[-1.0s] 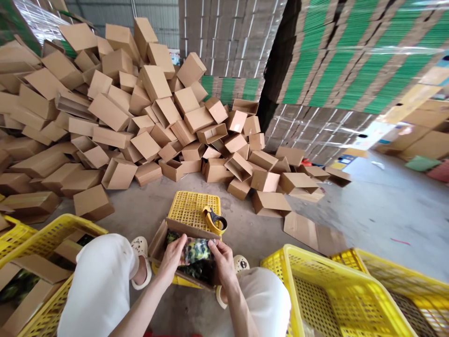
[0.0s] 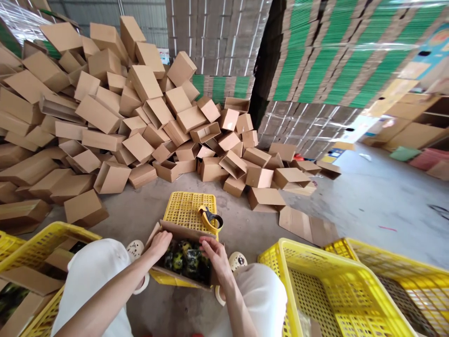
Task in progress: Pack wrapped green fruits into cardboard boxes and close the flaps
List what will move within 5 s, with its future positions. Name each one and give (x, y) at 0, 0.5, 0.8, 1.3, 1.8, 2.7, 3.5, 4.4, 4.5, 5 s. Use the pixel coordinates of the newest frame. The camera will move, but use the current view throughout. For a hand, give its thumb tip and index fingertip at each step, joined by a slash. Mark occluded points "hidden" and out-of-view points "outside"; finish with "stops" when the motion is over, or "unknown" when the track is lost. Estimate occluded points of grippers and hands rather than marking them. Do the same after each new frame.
green fruit in clear wrap: (169, 256) (189, 246) (192, 249) (189, 246) (195, 245) (193, 247) (191, 260) hidden hidden hidden
green fruit in clear wrap: hidden hidden hidden hidden hidden hidden (168, 248) (178, 244) (183, 247) (186, 252)
left hand: (168, 237)/(170, 242) (181, 236)/(179, 239) (192, 248)/(188, 236) (189, 238)/(188, 242) (190, 246)/(192, 238) (186, 238)/(189, 235) (163, 242)/(165, 227) (173, 229)/(170, 230) (176, 232)/(174, 233) (181, 238)/(176, 242)
right hand: (203, 241)/(200, 239) (200, 244)/(194, 237) (203, 240)/(197, 245) (205, 242)/(204, 227) (204, 239)/(200, 248) (203, 241)/(199, 240) (202, 244)/(199, 240) (194, 251)/(190, 239) (193, 255)/(189, 239) (194, 252)/(190, 243)

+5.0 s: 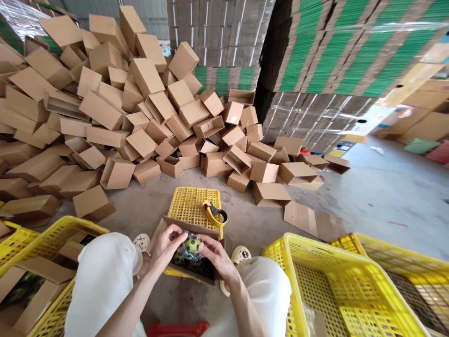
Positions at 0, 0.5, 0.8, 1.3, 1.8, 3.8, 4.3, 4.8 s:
green fruit in clear wrap: (178, 258) (178, 258) (192, 242) (198, 239) (197, 242) (200, 257) hidden hidden
green fruit in clear wrap: hidden hidden hidden hidden hidden (182, 247) (194, 243) (198, 242)
left hand: (187, 232)/(182, 236) (176, 227)/(176, 227) (188, 236)/(186, 234) (188, 235)/(189, 234) (193, 235)/(191, 231) (176, 253)/(181, 238) (187, 236)/(188, 233) (186, 229)/(188, 233)
right hand: (200, 246)/(196, 238) (201, 245)/(201, 230) (204, 247)/(201, 231) (209, 234)/(208, 237) (207, 237)/(204, 236) (203, 244)/(199, 235) (209, 238)/(204, 231) (213, 231)/(210, 242)

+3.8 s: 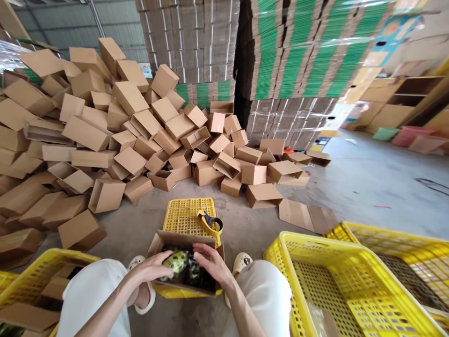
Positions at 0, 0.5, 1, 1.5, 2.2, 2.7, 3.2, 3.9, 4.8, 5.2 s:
green fruit in clear wrap: (176, 263) (188, 256) (192, 254) (190, 253) (193, 250) (190, 253) (189, 251) (189, 257) (177, 251) (168, 258)
left hand: (170, 270)/(175, 253) (179, 250)/(181, 247) (178, 243)/(181, 246) (176, 247)/(177, 249) (187, 255)/(173, 232) (181, 247)/(173, 235) (181, 252)/(179, 257) (181, 244)/(181, 248) (174, 250)/(171, 243) (181, 256)/(186, 249)
right hand: (195, 255)/(192, 247) (201, 248)/(197, 241) (205, 240)/(204, 252) (207, 239)/(201, 244) (208, 239)/(203, 244) (207, 239)/(203, 233) (200, 244)/(196, 246) (191, 263)/(194, 235) (203, 240)/(195, 245) (203, 240)/(199, 243)

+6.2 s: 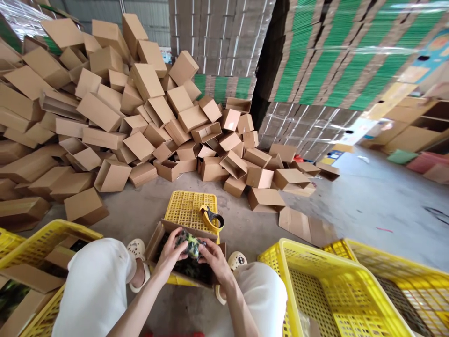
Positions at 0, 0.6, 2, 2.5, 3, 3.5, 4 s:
green fruit in clear wrap: (190, 244) (192, 244) (182, 258) hidden hidden hidden hidden
green fruit in clear wrap: hidden hidden hidden (185, 257) (185, 259) (191, 242) (193, 248)
left hand: (188, 239)/(183, 230) (189, 245)/(187, 238) (181, 258)/(187, 249) (175, 252)/(181, 254) (188, 260)/(192, 258) (182, 233)/(182, 234) (190, 241)/(183, 241)
right hand: (199, 246)/(194, 240) (205, 240)/(201, 233) (208, 236)/(200, 234) (207, 235)/(200, 235) (207, 236)/(200, 236) (199, 244)/(194, 238) (202, 240)/(198, 251)

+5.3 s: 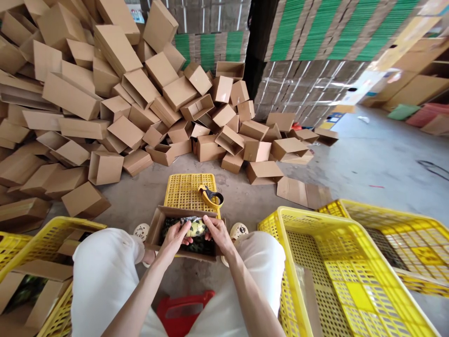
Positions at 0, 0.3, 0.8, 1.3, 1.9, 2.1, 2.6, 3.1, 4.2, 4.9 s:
green fruit in clear wrap: (196, 227) (185, 226) (172, 228) (172, 228) (172, 228) (172, 228) (172, 228) (172, 228) (172, 228) hidden
green fruit in clear wrap: hidden hidden hidden (198, 240) (198, 232) (201, 225) (198, 232) (196, 226) (201, 237) hidden
left hand: (195, 222)/(193, 226) (179, 224)/(180, 222) (196, 244)/(197, 239) (198, 238)/(198, 233) (194, 224)/(193, 221) (202, 232)/(197, 220) (195, 230)/(194, 227) (192, 226)/(192, 222) (211, 244)/(202, 237) (191, 218)/(192, 224)
right hand: (204, 216)/(203, 230) (208, 212)/(200, 219) (209, 212)/(200, 217) (208, 213)/(201, 216) (201, 220)/(197, 230) (205, 216)/(203, 229) (204, 218)/(199, 216) (205, 217)/(203, 214) (208, 215)/(203, 215) (203, 221)/(199, 217)

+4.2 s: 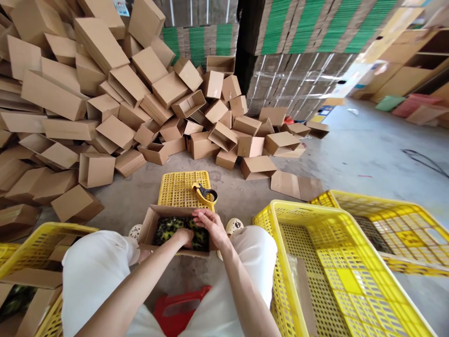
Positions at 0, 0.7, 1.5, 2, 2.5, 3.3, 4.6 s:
green fruit in clear wrap: hidden (183, 227) (187, 224) stops
left hand: (205, 240)/(196, 234) (183, 216)/(185, 222) (178, 214)/(182, 220) (181, 218)/(183, 219) (188, 223)/(185, 211) (179, 213)/(185, 219) (182, 215)/(183, 219)
right hand: (199, 212)/(194, 212) (194, 218)/(190, 215) (193, 220)/(193, 214) (195, 218)/(193, 208) (196, 215)/(197, 216) stops

